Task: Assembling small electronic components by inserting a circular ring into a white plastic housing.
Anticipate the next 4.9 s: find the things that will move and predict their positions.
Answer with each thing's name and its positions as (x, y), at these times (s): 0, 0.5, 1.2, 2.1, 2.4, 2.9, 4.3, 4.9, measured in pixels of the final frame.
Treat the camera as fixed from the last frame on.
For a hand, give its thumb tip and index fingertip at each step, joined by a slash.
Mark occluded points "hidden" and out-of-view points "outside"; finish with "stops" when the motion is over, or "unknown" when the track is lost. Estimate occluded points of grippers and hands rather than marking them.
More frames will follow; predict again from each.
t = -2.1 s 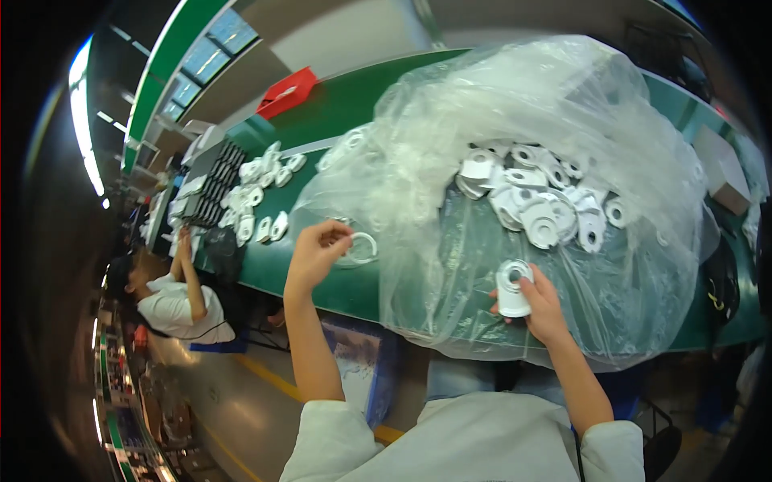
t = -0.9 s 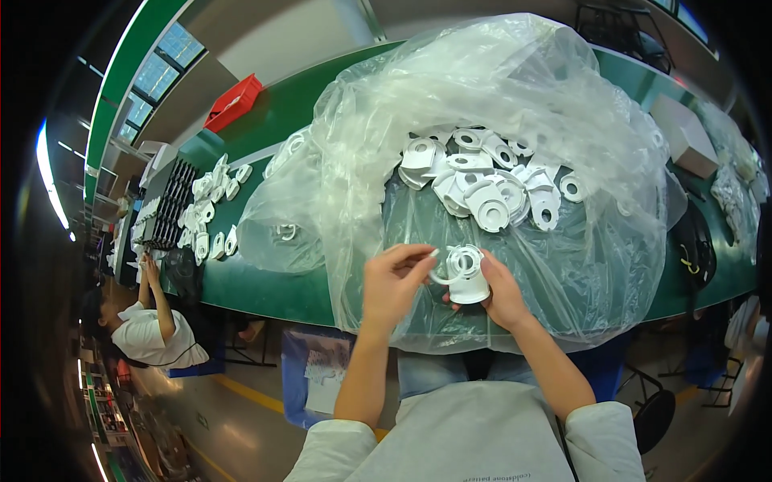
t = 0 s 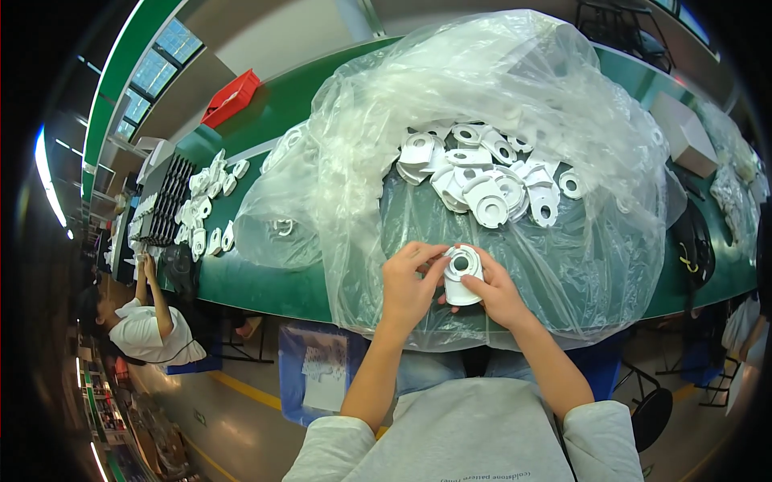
white plastic housing: (462, 276) (462, 279) (463, 274) (463, 277) (462, 281) (461, 282) (461, 293) (464, 285)
thin white plastic ring: (461, 261) (460, 265) (451, 260) (463, 264) (462, 268) (461, 271) (458, 277) (460, 271)
left hand: (446, 258)/(446, 247) (444, 262)/(445, 249) (432, 254)/(434, 243) (429, 260)/(433, 249) (438, 269)/(442, 257) (442, 275)/(445, 264) (453, 275)/(455, 263) (455, 270)/(458, 257)
right hand: (463, 277)/(454, 247) (461, 280)/(455, 245) (477, 260)/(455, 245) (463, 280)/(456, 244) (462, 284)/(454, 253) (460, 288)/(453, 260) (468, 273)/(453, 282) (477, 264)/(456, 270)

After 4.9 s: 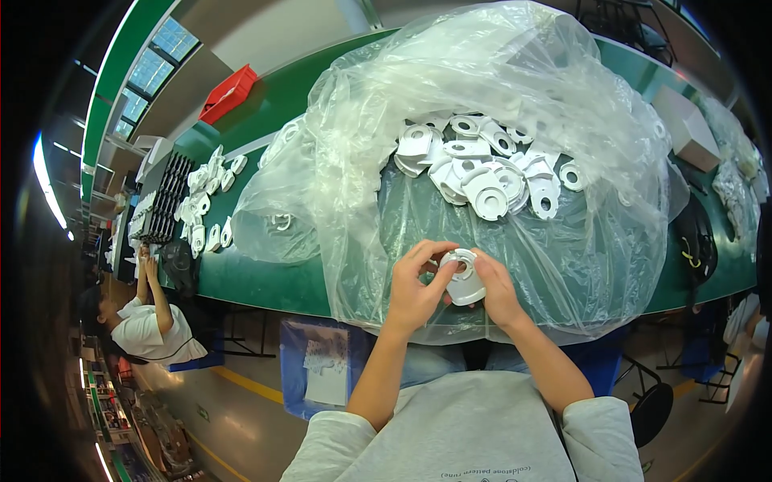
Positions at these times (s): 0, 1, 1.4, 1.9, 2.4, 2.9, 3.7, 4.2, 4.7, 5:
white plastic housing: (463, 278) (453, 287) (460, 272) (458, 274) (275, 279) hidden hidden hidden hidden hidden
thin white plastic ring: (458, 264) (451, 273) (459, 257) (458, 261) (271, 276) hidden hidden hidden hidden hidden
white plastic housing: (486, 196) (486, 196) (486, 196) (486, 196) (486, 196) (486, 196) (493, 197) (503, 247) (503, 273) (488, 264)
small round white insert: hidden hidden hidden hidden hidden hidden (633, 169) (650, 190) (497, 257) (489, 251)
left hand: (454, 263)/(456, 250) (451, 272)/(451, 265) (451, 274)/(447, 252) (448, 270)/(447, 259) (265, 282)/(272, 284) (262, 221)/(252, 211) (460, 213)/(472, 179) (483, 252)/(472, 229) (502, 271)/(489, 237) (490, 264)/(477, 236)
right hand: (476, 258)/(454, 263) (463, 269)/(451, 279) (470, 266)/(454, 253) (466, 278)/(456, 262) (522, 289)/(509, 281) (663, 238)/(657, 234) (622, 197)/(627, 192) (655, 188)/(655, 190) (503, 252)/(509, 235) (498, 254)/(491, 240)

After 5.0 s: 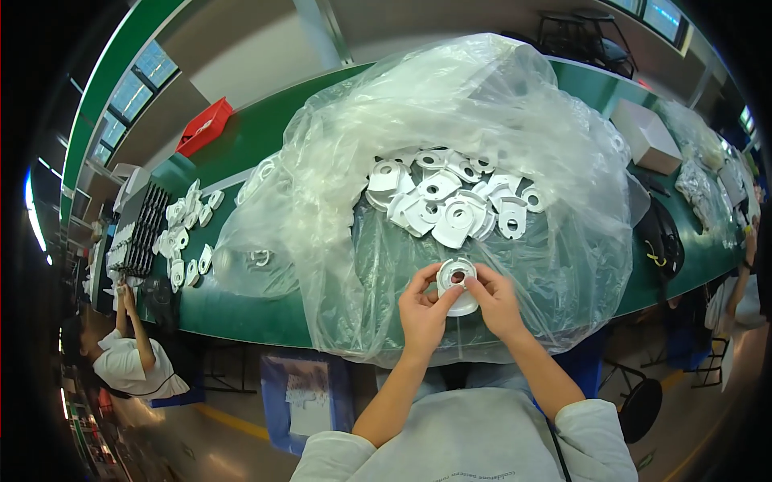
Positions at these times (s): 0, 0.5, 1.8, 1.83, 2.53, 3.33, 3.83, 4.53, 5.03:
thin white plastic ring: (259, 257) (259, 257) (442, 270) (441, 271) (446, 272) (449, 273) (448, 271) (449, 277) (451, 279)
left hand: (460, 288)/(446, 263) (343, 277)/(339, 269) (439, 259)/(440, 251) (442, 258)/(442, 250) (448, 264)/(453, 254) (452, 267)/(457, 257) (441, 254)/(445, 235) (433, 276)/(436, 269) (436, 280)/(437, 270)
right hand: (466, 278)/(459, 266) (470, 271)/(458, 277) (456, 281)/(440, 261) (458, 280)/(440, 261) (458, 277)/(439, 264) (459, 273)/(441, 261) (450, 287)/(442, 260) (450, 290)/(443, 272) (457, 275)/(444, 280)

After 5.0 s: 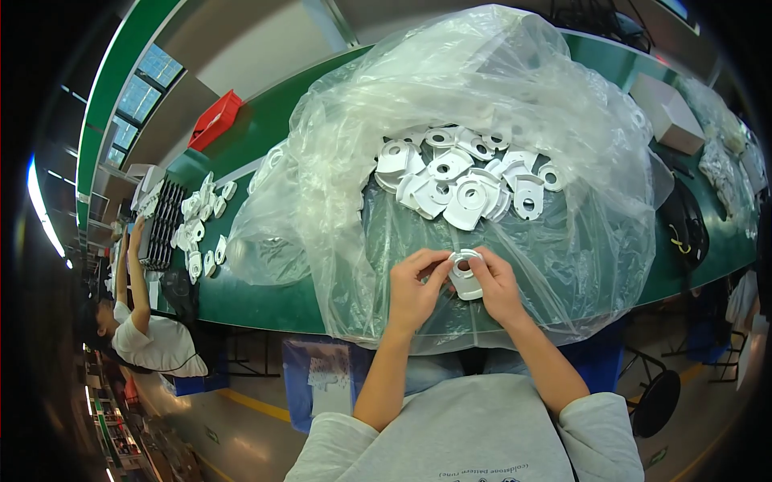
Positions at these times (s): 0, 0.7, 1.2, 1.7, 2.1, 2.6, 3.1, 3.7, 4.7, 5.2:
white plastic housing: (467, 275) (468, 276) (271, 297) (218, 270) stops
small round white insert: (464, 264) (465, 265) (264, 304) hidden hidden hidden hidden hidden hidden hidden
thin white plastic ring: (464, 263) (465, 264) (264, 304) hidden hidden hidden hidden hidden hidden hidden
white plastic housing: (435, 196) (435, 196) (435, 196) (435, 196) (425, 199) (409, 227) (447, 260) (458, 280) (453, 289) (457, 272)
small round white insert: hidden hidden hidden hidden hidden hidden (638, 173) (455, 267) (449, 280) (455, 259)
left hand: (450, 264)/(452, 253) (464, 264)/(461, 251) (259, 307)/(264, 312) (306, 227)/(292, 211) (414, 211)/(410, 184) (393, 240)/(383, 239) (439, 271)/(433, 251) (463, 283)/(455, 254) (434, 286)/(422, 261) (287, 243)/(281, 241)
right hand: (472, 258)/(460, 263) (480, 251)/(467, 265) (501, 249)/(480, 256) (486, 252)/(471, 260) (647, 198)/(639, 192) (624, 162)/(626, 160) (645, 175)/(635, 177) (468, 257)/(465, 249) (457, 270)/(449, 264) (463, 251)/(461, 245)

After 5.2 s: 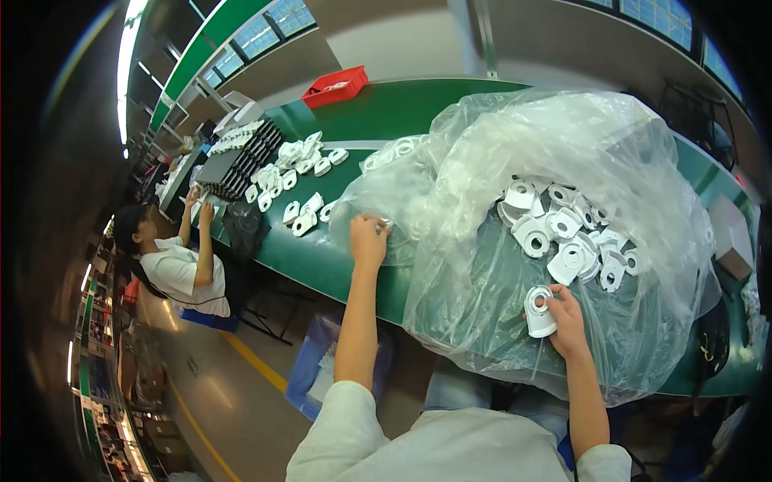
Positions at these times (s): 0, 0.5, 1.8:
thin white plastic ring: (382, 225) (421, 262) (510, 277)
left hand: (385, 227)/(380, 223) (420, 254)/(421, 246) (514, 268)/(518, 253)
right hand: (549, 297)/(547, 292) (541, 295)/(532, 290) (548, 287)/(530, 288)

